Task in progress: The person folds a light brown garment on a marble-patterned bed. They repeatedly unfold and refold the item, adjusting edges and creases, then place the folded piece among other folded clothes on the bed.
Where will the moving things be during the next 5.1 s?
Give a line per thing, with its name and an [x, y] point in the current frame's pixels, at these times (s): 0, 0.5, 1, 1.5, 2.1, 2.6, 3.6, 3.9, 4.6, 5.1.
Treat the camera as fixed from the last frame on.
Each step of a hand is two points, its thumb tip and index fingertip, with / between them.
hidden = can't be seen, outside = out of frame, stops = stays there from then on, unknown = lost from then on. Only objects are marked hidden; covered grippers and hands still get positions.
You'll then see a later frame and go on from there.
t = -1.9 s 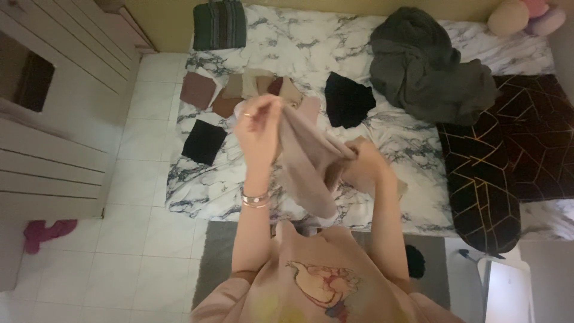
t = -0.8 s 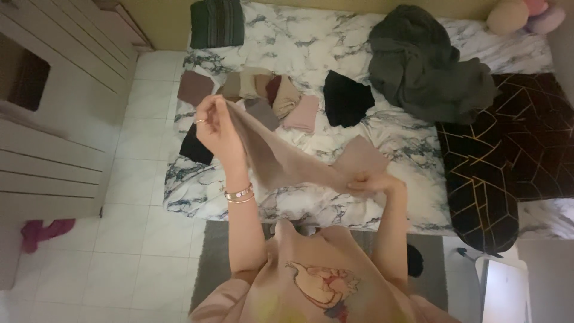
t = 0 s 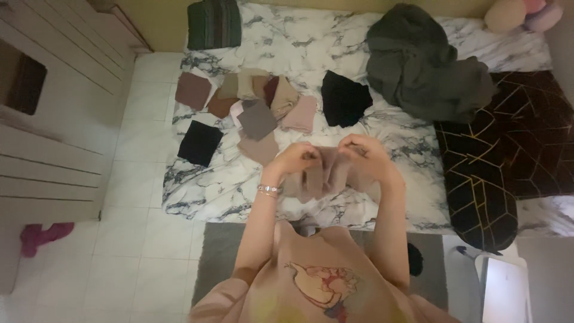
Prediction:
light brown garment: [325, 172] [303, 166] [296, 167] [298, 166] [289, 178] [296, 158] [270, 151] [266, 153] [292, 162] [290, 174]
left hand: [319, 162]/[319, 159] [310, 149]/[309, 145] [299, 147]/[298, 143] [241, 134]/[238, 131] [304, 137]/[305, 133] [278, 113]/[277, 111] [192, 97]/[192, 98] [190, 97]/[191, 97] [295, 129]/[297, 127] [302, 122]/[301, 118]
right hand: [341, 151]/[342, 149] [336, 155]/[341, 148] [330, 153]/[331, 142] [418, 124]/[413, 120] [310, 156]/[310, 147] [313, 169]/[311, 155] [368, 157]/[364, 152] [363, 165]/[359, 156] [324, 155]/[320, 147] [300, 167]/[304, 156]

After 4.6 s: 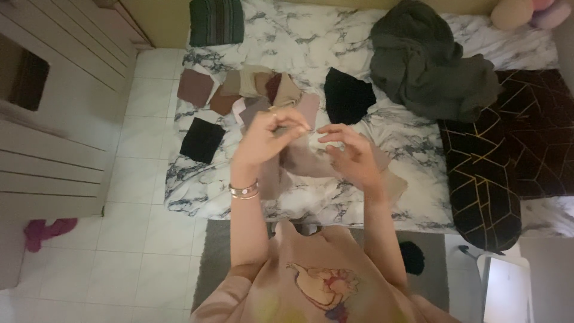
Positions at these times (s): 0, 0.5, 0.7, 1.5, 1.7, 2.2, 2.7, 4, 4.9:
light brown garment: [296, 161] [294, 173] [291, 169] [291, 156] [282, 152] [276, 148] [304, 144] [293, 144] [325, 205]
left hand: [300, 129]/[302, 126] [307, 121]/[306, 117] [303, 117]/[303, 114] [276, 99]/[276, 96] [244, 86]/[243, 82] [180, 91]/[178, 89] [178, 101]/[176, 101] [165, 112]/[163, 109] [337, 143]/[336, 137]
right hand: [328, 155]/[324, 146] [304, 167]/[308, 156] [300, 167]/[297, 157] [300, 163]/[306, 154] [322, 165]/[326, 161] [397, 154]/[394, 146] [433, 144]/[430, 137] [431, 127]/[428, 127] [363, 150]/[361, 146]

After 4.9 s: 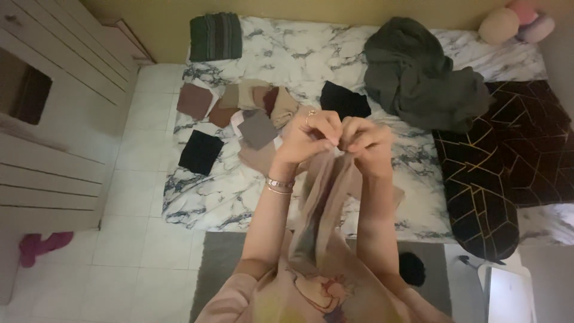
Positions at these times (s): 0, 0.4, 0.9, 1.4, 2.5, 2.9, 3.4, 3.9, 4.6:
light brown garment: [321, 206] [310, 207] [318, 203] [320, 208] [341, 156] [328, 159] [321, 154] [330, 150] [315, 130]
left hand: [332, 147]/[330, 142] [340, 160]/[338, 148] [337, 168]/[334, 154] [341, 164]/[333, 148] [306, 155]/[308, 139] [266, 145]/[271, 139] [268, 146]/[281, 144] [279, 146]/[275, 146] [272, 123]/[269, 111]
right hand: [356, 153]/[354, 150] [345, 167]/[351, 152] [344, 172]/[347, 157] [338, 170]/[339, 156] [390, 110]/[400, 111] [387, 122]/[393, 119] [383, 126]/[388, 126] [389, 116]/[393, 117] [372, 113]/[376, 113]

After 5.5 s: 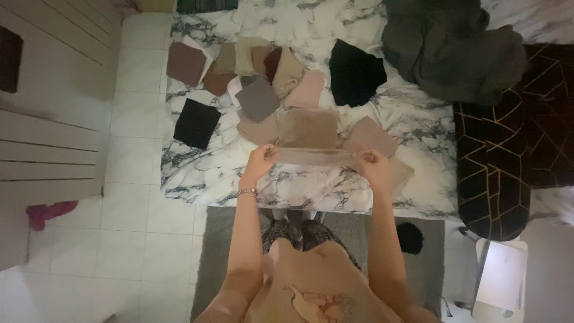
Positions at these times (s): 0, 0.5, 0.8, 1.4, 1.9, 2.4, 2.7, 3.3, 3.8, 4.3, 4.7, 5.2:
light brown garment: [309, 142] [313, 143] [312, 143] [326, 153] [335, 167] [369, 108] [364, 109] [372, 129] [361, 138] [342, 153] [323, 138] [332, 98]
left hand: [277, 155]/[275, 148] [284, 156]/[279, 159] [289, 160]/[284, 164] [339, 127]/[338, 118] [316, 147]/[310, 143] [326, 159]/[318, 149] [306, 162]/[299, 158] [303, 186]/[293, 171] [354, 115]/[356, 91] [315, 113]/[314, 105] [287, 94]/[269, 99] [278, 90]/[276, 85]
right hand: [356, 157]/[362, 157] [354, 157]/[357, 155] [362, 157]/[362, 158] [340, 143]/[344, 110] [371, 122]/[358, 111] [417, 72]/[416, 63] [425, 73]/[425, 68] [425, 81]/[427, 70] [370, 113]/[365, 95] [381, 159]/[389, 150] [383, 115]/[389, 108] [396, 91]/[395, 78]

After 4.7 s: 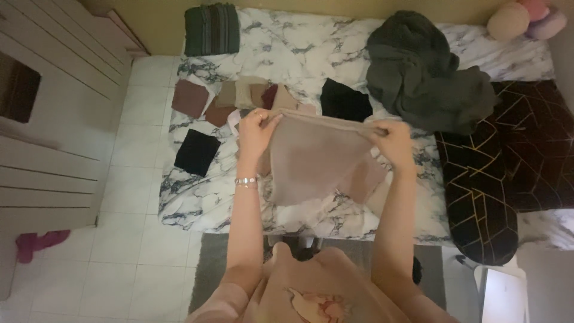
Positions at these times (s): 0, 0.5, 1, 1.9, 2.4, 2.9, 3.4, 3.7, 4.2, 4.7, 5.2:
light brown garment: [314, 155] [320, 120] [305, 167] [304, 184] [303, 200] [299, 189] [299, 182] [299, 181] [299, 168] [299, 159] [297, 160]
left hand: [280, 117]/[265, 122] [273, 114]/[271, 110] [275, 201]/[266, 202] [279, 182]/[273, 186] [279, 178]/[275, 180] [278, 199]/[269, 191] [280, 202]/[271, 203] [288, 212]/[287, 201] [282, 183]/[280, 176] [280, 151]/[273, 154] [291, 173]/[292, 162]
right hand: [365, 133]/[370, 128] [374, 112]/[372, 102] [348, 204]/[348, 200] [335, 182]/[336, 178] [330, 180]/[334, 172] [319, 205]/[323, 193] [312, 218]/[311, 201] [314, 214]/[314, 199] [319, 182]/[321, 175] [322, 150]/[320, 146] [296, 161]/[297, 145]

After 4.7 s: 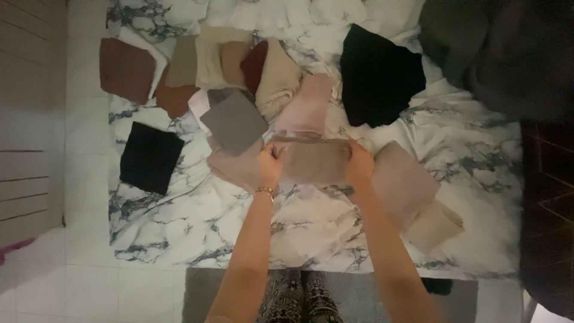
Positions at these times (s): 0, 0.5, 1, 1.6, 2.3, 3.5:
light brown garment: [313, 161] [311, 157] [307, 152] [310, 143] [319, 150] [306, 173]
left hand: [285, 148]/[276, 151] [302, 175]/[303, 161] [306, 166]/[304, 165] [295, 140]/[289, 130] [291, 159]/[294, 146] [287, 165]/[285, 167]
right hand: [348, 150]/[346, 142] [309, 158]/[311, 136] [309, 150]/[314, 134] [336, 125]/[329, 127] [338, 152]/[345, 137] [318, 162]/[328, 165]

